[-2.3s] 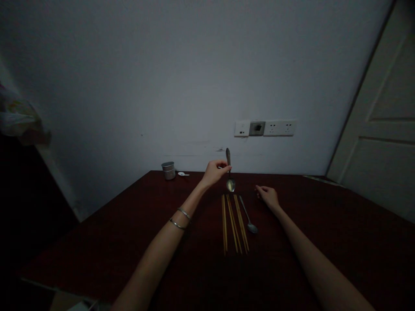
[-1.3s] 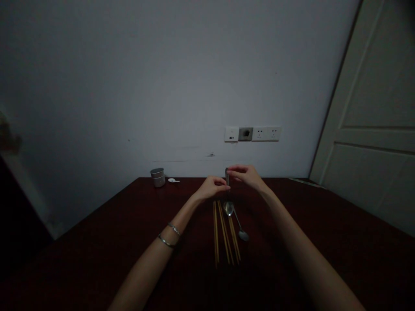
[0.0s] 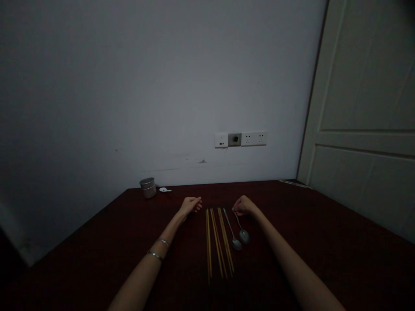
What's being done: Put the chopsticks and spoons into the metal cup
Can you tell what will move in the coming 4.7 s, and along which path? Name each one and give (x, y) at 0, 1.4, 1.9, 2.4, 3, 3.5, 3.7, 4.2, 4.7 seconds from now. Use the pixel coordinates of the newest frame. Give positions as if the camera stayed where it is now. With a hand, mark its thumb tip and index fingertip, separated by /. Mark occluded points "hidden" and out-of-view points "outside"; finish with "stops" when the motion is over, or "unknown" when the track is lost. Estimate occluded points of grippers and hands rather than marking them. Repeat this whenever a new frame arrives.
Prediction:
white ceramic soup spoon: (165, 190) hidden hidden (173, 181) (204, 180) (210, 194) (210, 197) (213, 201) (235, 200)
left hand: (202, 197)/(202, 203) (170, 188)/(171, 188) unknown
right hand: (232, 211)/(234, 210) (247, 196)/(247, 202) (247, 195)/(248, 202) (248, 195)/(248, 203) (247, 196)/(246, 202) (237, 190)/(236, 196) (221, 187)/(219, 189) (213, 192)/(213, 195) (235, 193)/(236, 196)

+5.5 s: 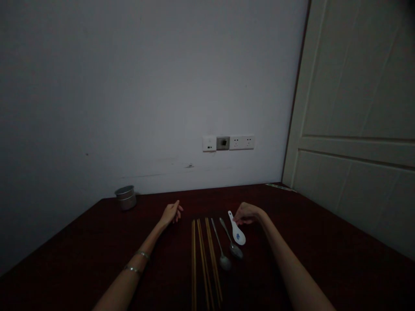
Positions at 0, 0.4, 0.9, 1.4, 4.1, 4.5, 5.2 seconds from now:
metal cup: (126, 198) (126, 198) (126, 198) (126, 198) (126, 197) (151, 188) (204, 199)
left hand: (179, 201)/(182, 211) (180, 202)/(182, 211) (180, 203)/(182, 212) (181, 203)/(182, 212) (133, 193)/(123, 193) (154, 184)/(149, 182) (207, 199)/(204, 190)
right hand: (233, 221)/(236, 223) (233, 221)/(236, 223) (234, 222)/(236, 223) (234, 222)/(237, 224) (248, 204)/(247, 212) stops

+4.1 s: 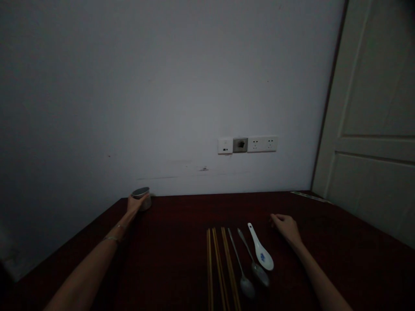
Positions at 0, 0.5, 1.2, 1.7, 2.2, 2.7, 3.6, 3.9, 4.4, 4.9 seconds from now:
metal cup: (143, 199) (166, 191) (224, 207) (226, 208) (225, 209) (223, 221) stops
pair of wooden chopsticks: (210, 271) (210, 271) (210, 271) (210, 271) (210, 271) (210, 271) (210, 271) (210, 271) (212, 277) (216, 246)
left hand: (149, 194)/(140, 194) (169, 187)/(164, 184) (223, 207)/(220, 195) (224, 210)/(222, 198) (222, 211)/(221, 200) (210, 208)/(209, 196) (212, 245)/(204, 244) (213, 244)/(207, 243) (215, 244)/(210, 242) (217, 211)/(214, 217)
right hand: (271, 215)/(270, 224) (271, 214)/(270, 224) (272, 214)/(270, 223) (271, 214)/(271, 223) (271, 214)/(271, 223) (271, 214)/(270, 223) (269, 217)/(269, 226) (269, 218)/(268, 226) (269, 218)/(268, 226) (242, 190)/(241, 195)

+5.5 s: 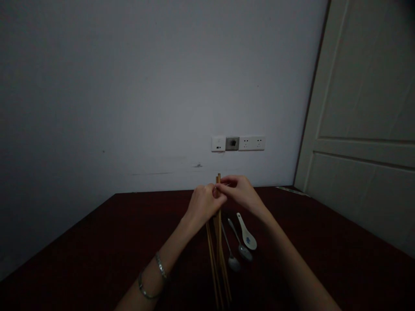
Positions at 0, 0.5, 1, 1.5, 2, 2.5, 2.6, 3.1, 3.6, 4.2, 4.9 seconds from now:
left hand: (220, 194)/(218, 197) (227, 199)/(221, 197) (227, 196)/(229, 202) (228, 197)/(230, 203) (227, 196)/(229, 203) (227, 198)/(229, 206) stops
right hand: (217, 186)/(216, 185) (220, 184)/(220, 187) (222, 181)/(219, 170) (222, 182)/(219, 171) (221, 184)/(218, 173) (221, 185)/(218, 175) (221, 186)/(218, 175) (221, 185)/(217, 175) (220, 187)/(217, 170) (218, 184)/(218, 185) (219, 185)/(220, 187)

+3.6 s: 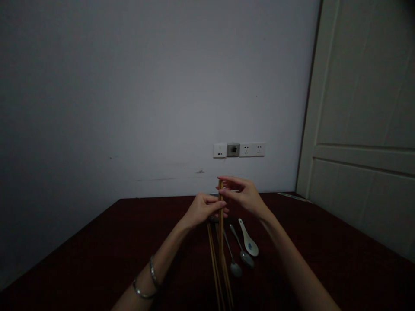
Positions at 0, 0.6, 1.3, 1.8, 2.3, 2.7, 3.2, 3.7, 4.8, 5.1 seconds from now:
pair of wooden chopsticks: (221, 223) (219, 220) (221, 220) (218, 219) (215, 216) (213, 182) (215, 177) (211, 187) stops
left hand: (226, 204)/(228, 210) (224, 203)/(227, 209) (225, 205)/(227, 211) (224, 205)/(225, 211) (220, 207)/(222, 210) (193, 203)/(195, 210) (182, 206)/(185, 210) stops
right hand: (221, 192)/(218, 177) (219, 190)/(220, 191) (220, 191)/(221, 193) (219, 192)/(219, 194) (216, 188)/(217, 190) (213, 157)/(213, 159) (214, 156)/(215, 157) (210, 170)/(211, 171) (209, 174)/(210, 176) (209, 175)/(210, 176)

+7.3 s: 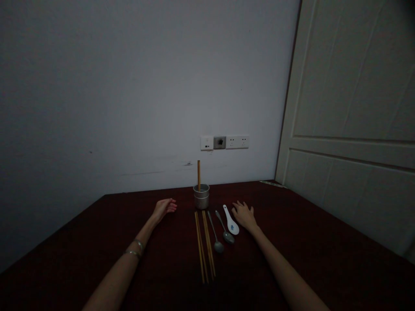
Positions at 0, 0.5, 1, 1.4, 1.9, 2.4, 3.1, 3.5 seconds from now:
pair of wooden chopsticks: (200, 245) (200, 245) (200, 245) (200, 245) (201, 244) (197, 214) (196, 204) (195, 203)
left hand: (173, 199)/(175, 202) (194, 217)/(191, 222) (200, 221)/(195, 222) (202, 223)/(199, 221) (202, 220)/(199, 220) (196, 188)/(193, 194) (195, 180)/(192, 186) (194, 180)/(192, 185)
right hand: (233, 209)/(233, 204) (234, 210)/(233, 205) (234, 210)/(233, 205) (234, 210)/(233, 205) (234, 210)/(233, 205) (234, 210)/(233, 205) (238, 201)/(237, 194) (195, 196)/(191, 190)

